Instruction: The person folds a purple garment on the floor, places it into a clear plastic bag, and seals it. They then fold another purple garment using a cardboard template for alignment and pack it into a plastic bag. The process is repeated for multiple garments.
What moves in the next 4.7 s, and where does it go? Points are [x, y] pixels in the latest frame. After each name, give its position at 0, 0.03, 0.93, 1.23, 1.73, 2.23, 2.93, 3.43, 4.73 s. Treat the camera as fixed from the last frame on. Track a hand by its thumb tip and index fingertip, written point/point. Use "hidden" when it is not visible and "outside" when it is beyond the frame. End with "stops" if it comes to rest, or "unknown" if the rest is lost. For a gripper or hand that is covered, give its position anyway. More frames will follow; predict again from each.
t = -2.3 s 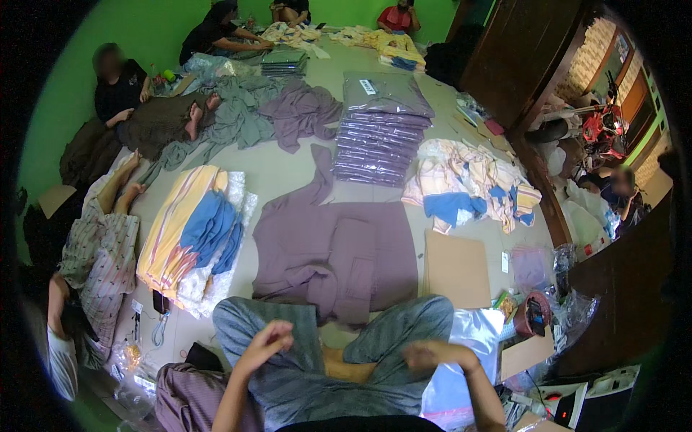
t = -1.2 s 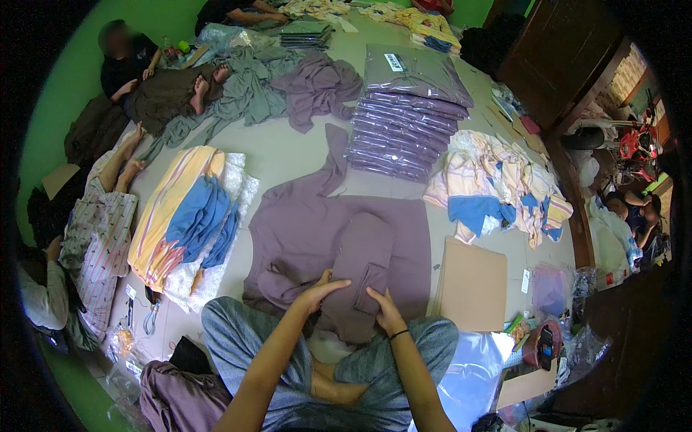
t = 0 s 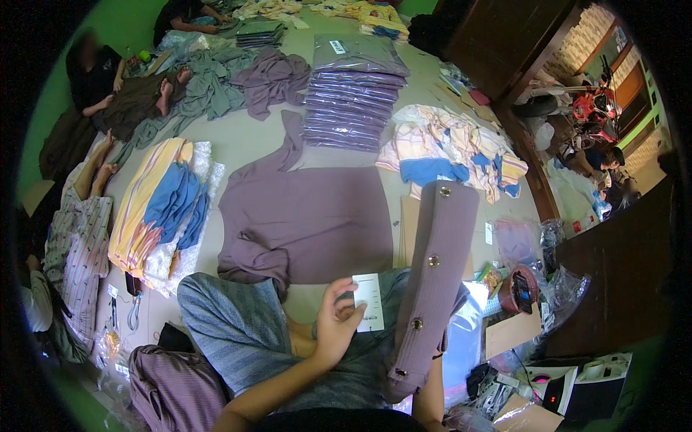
folded purple buttoned shirt: [435, 286] [431, 287] [342, 285] [315, 288] [321, 286] [322, 281] [325, 308] [326, 324] [456, 333]
left hand: [365, 308]/[351, 281] [367, 310]/[352, 281] [323, 313]/[319, 294] [307, 315]/[301, 295] [304, 328]/[299, 294] [318, 345]/[301, 293] [277, 276]/[261, 236] [267, 262]/[266, 281] [417, 337]/[420, 326]
right hand: [434, 304]/[415, 295] [433, 306]/[414, 297] [360, 311]/[370, 279] [335, 322]/[348, 285] [337, 333]/[352, 289] [341, 332]/[352, 294] [366, 344]/[362, 305] [354, 354]/[347, 320] [445, 369]/[440, 361]

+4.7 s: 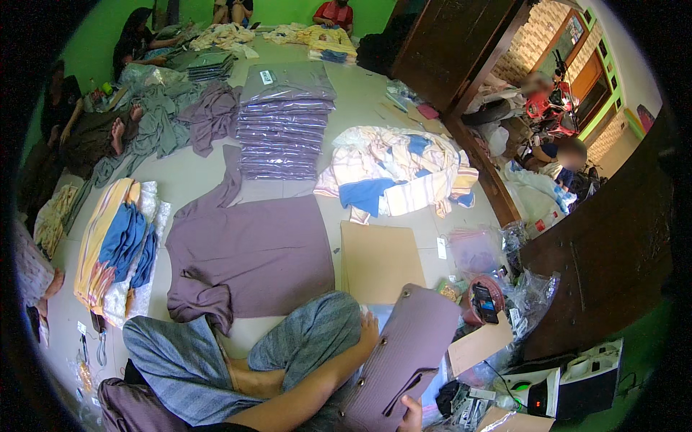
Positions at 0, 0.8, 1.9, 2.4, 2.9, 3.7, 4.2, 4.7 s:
folded purple buttoned shirt: [402, 359] [390, 379] [510, 424] [504, 428] [529, 421] outside outside outside
clear plastic bag: [378, 319] [378, 319] [401, 364] [400, 368] [425, 375] [411, 379] [409, 365] [419, 353]
left hand: [372, 362]/[375, 351] [363, 325]/[361, 312] [398, 327]/[388, 306] [400, 327]/[401, 316] [428, 358]/[428, 354] [372, 346]/[377, 354] [388, 321]/[398, 312] [395, 326]/[411, 306]
right hand: [400, 394]/[397, 386] [397, 414]/[399, 396] outside outside outside outside outside outside

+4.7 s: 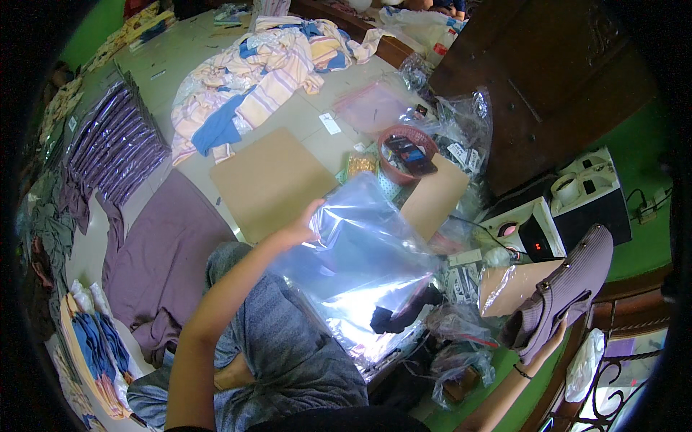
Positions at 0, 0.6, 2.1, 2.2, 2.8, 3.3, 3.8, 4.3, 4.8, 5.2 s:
folded purple buttoned shirt: [562, 294] [422, 321] [437, 338] [438, 337] [446, 328] [452, 298] [381, 287] [282, 287] [257, 284] [259, 288]
clear plastic bag: [357, 254] [336, 263] [339, 267] [339, 267] [336, 261] [230, 247] hidden [118, 297] [136, 281] [138, 277]
left hand: [318, 238]/[324, 206] [364, 313]/[370, 288] [374, 314]/[368, 309] [373, 312]/[367, 309] [366, 290]/[367, 284] [264, 145]/[266, 138] [69, 246]/[59, 232] [176, 307]/[173, 301] [197, 294]/[192, 288] [198, 298]/[197, 287]
right hand: [567, 317]/[558, 302] [439, 338]/[444, 319] [454, 351]/[455, 331] [454, 350]/[455, 330] [464, 342]/[465, 326] [470, 317]/[469, 305] [402, 312]/[405, 286] [307, 306]/[306, 278] [277, 299]/[277, 276] [285, 303]/[282, 283]

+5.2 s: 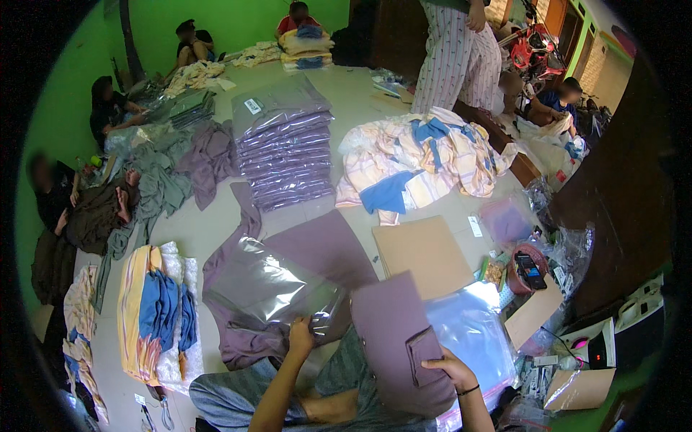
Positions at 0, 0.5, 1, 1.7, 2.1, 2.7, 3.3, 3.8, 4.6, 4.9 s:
folded purple buttoned shirt: [400, 343] [372, 348] [353, 368] [354, 358] [344, 364] [336, 375] [336, 347] [336, 328] [301, 303] [305, 297]
clear plastic bag: [277, 287] [270, 291] [263, 290] [255, 297] [258, 311] [288, 327] [307, 265] [320, 236] [292, 286] [304, 280]
left hand: [307, 329]/[310, 319] [305, 323]/[304, 320] [297, 318]/[296, 313] [280, 319]/[279, 314] [287, 328]/[286, 323] [329, 358]/[329, 350] [309, 368]/[292, 340] [332, 392]/[293, 349] [299, 337]/[299, 333] [279, 409]/[265, 349]
right hand: [423, 361]/[419, 346] [393, 359]/[390, 346] [366, 369]/[362, 357] [376, 364]/[370, 354] [372, 368]/[366, 357] [345, 375]/[339, 358] [362, 381]/[359, 350] [363, 362]/[371, 325] [314, 320]/[325, 294] [318, 318]/[327, 298]

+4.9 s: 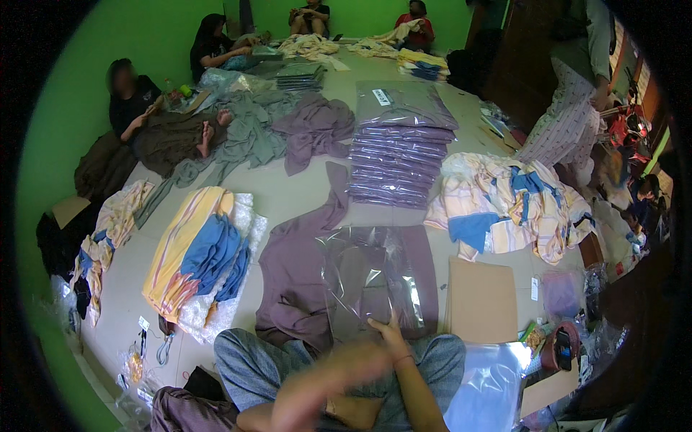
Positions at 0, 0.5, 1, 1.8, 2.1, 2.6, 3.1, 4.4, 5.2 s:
folded purple buttoned shirt: [363, 297] [365, 298] [367, 298] [371, 294] [376, 284] [386, 288] [385, 289] [366, 275] [363, 275]
left hand: [354, 411]/[363, 347] outside [353, 328]/[337, 310] [361, 307]/[367, 307] [363, 308]/[362, 313] [364, 311]/[362, 316] [363, 311]/[361, 314] [329, 289]/[323, 288] [308, 315]/[311, 319]
right hand: [369, 321]/[382, 305] [369, 320]/[382, 301] [368, 320]/[379, 303] [380, 310]/[385, 288] [392, 305]/[387, 282] [391, 307]/[399, 274] [380, 316]/[379, 295] [412, 295]/[417, 295] [409, 326]/[408, 327]

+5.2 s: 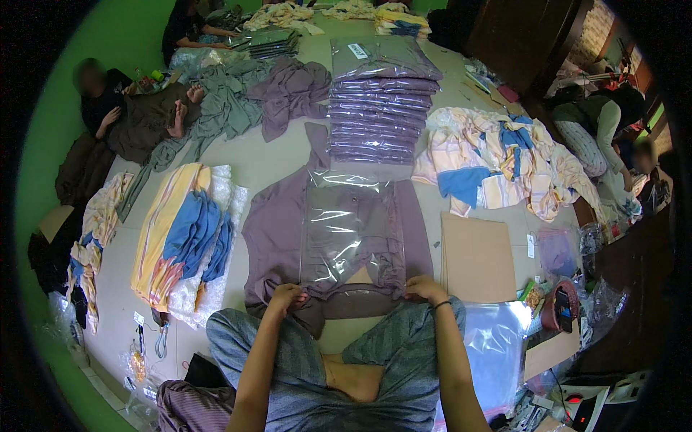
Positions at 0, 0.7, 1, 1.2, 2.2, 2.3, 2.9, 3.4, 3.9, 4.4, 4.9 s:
folded purple buttoned shirt: [353, 238] [365, 263] [366, 208] [353, 197] [355, 236] [354, 235] [352, 236] [351, 233] [350, 233] stops
clear plastic bag: [353, 232] [365, 251] [365, 199] [354, 203] [354, 242] [353, 241] [352, 239] [351, 238] [350, 238] [349, 235] [347, 230]
thin adhesive backing strip: hidden hidden hidden hidden hidden hidden [310, 290] [488, 273] [471, 287] stops
left hand: [299, 285]/[303, 289] [239, 168]/[252, 168] [242, 155]/[257, 154] [271, 236]/[278, 241] [301, 287]/[303, 288] [301, 289]/[304, 290] [298, 286]/[301, 289] [286, 275]/[285, 268] [290, 289]/[294, 283] [296, 276]/[291, 272] [292, 252]/[288, 256]
right hand: [404, 288]/[403, 290] [480, 184]/[470, 176] [485, 162]/[475, 154] [448, 244]/[443, 241] [303, 292]/[306, 290] [305, 292]/[308, 291] [333, 302]/[333, 297] [490, 282]/[490, 280] [406, 283]/[401, 280] [400, 289]/[400, 284] [400, 262]/[403, 264]

